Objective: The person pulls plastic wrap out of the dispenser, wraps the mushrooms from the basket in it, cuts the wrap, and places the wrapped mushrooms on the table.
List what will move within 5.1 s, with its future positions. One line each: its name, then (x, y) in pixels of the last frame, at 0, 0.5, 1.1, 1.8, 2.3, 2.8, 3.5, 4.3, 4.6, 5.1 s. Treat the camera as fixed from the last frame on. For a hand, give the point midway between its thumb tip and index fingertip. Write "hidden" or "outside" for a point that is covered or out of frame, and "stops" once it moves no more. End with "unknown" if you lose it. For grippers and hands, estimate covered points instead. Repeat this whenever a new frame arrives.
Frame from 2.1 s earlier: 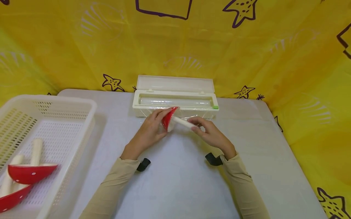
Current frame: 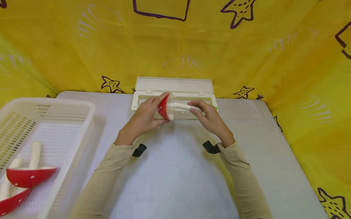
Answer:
red-capped toy mushroom: (172, 107) (171, 106) (171, 100) (171, 94) (170, 91) (171, 87) (170, 106) (173, 123) (173, 124) (174, 129)
clear plastic wrap sheet: (180, 109) (180, 109) (180, 105) (180, 100) (180, 98) (182, 96) (180, 108) (181, 121) (182, 120) (181, 124)
left hand: (166, 108) (166, 106) (166, 101) (166, 97) (166, 93) (167, 89) (165, 108) (163, 116) (161, 116) (162, 124)
right hand: (187, 108) (185, 110) (186, 103) (188, 96) (188, 92) (190, 88) (190, 107) (187, 126) (187, 127) (185, 132)

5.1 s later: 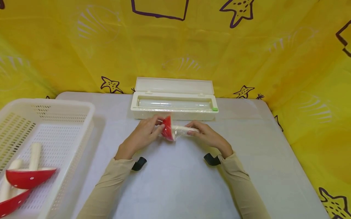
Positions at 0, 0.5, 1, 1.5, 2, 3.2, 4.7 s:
clear plastic wrap sheet: (180, 124) (180, 124) (181, 125) (182, 125) (194, 126) stops
left hand: (162, 124) (162, 125) (161, 124) (162, 120) (168, 114) (211, 107) (211, 109)
right hand: (185, 132) (184, 134) (189, 130) (204, 113) (210, 110) stops

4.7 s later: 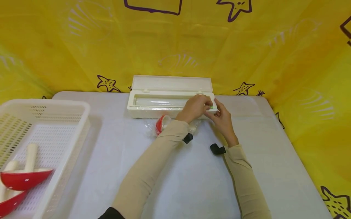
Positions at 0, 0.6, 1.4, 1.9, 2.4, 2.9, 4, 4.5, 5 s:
green sliding cutter: (212, 109) (204, 107) (195, 108) (188, 107) (183, 107) (174, 107) (151, 107) (139, 107) (131, 106)
left hand: (210, 107) (202, 107) (193, 107) (186, 107) (181, 107) (171, 107) (148, 107) (135, 107) (129, 106)

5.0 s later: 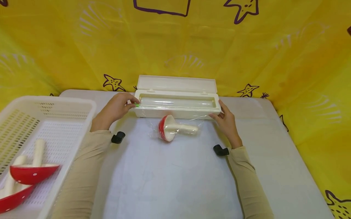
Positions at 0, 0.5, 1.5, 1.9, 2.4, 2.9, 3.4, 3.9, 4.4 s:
clear plastic wrap sheet: (179, 125) (179, 125) (178, 123) (177, 125) (178, 125) (179, 126) (180, 129) (180, 132) (173, 133)
left hand: (134, 105) (138, 106) (142, 111) (144, 116) (152, 119) (156, 119) (156, 120) (165, 121) (166, 123)
right hand: (214, 107) (213, 106) (209, 115) (207, 118) (202, 123) (201, 118) (192, 123) (195, 118) (179, 140)

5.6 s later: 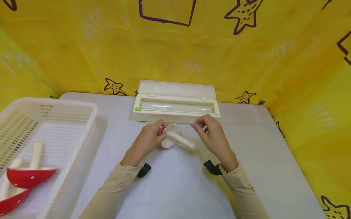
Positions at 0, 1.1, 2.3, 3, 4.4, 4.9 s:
red-capped toy mushroom: (174, 137) (176, 137) (173, 134) (180, 140) (230, 132) (241, 131)
clear plastic wrap sheet: (179, 137) (177, 138) (175, 135) (181, 141) (228, 133) (239, 132)
left hand: (162, 131) (171, 133) (169, 137) (173, 142) (149, 107) (143, 105)
right hand: (191, 127) (181, 145) (185, 137) (193, 140) (239, 135) (252, 131)

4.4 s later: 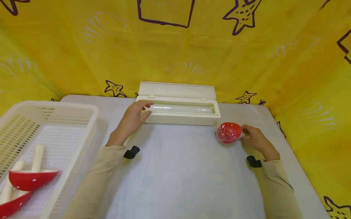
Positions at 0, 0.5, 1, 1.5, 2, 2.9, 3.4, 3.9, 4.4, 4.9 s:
red-capped toy mushroom: (230, 133) (241, 131) (249, 139) stops
clear plastic wrap sheet: (228, 134) (239, 132) (247, 139) stops
left hand: (149, 108) (143, 107) (149, 108) (150, 112) (149, 110) (149, 106) (149, 102) (148, 105) (147, 104) (147, 101)
right hand: (239, 136) (252, 131) (227, 114) (201, 113) (199, 113) (199, 112) (201, 107) (203, 107) (205, 108) (206, 105)

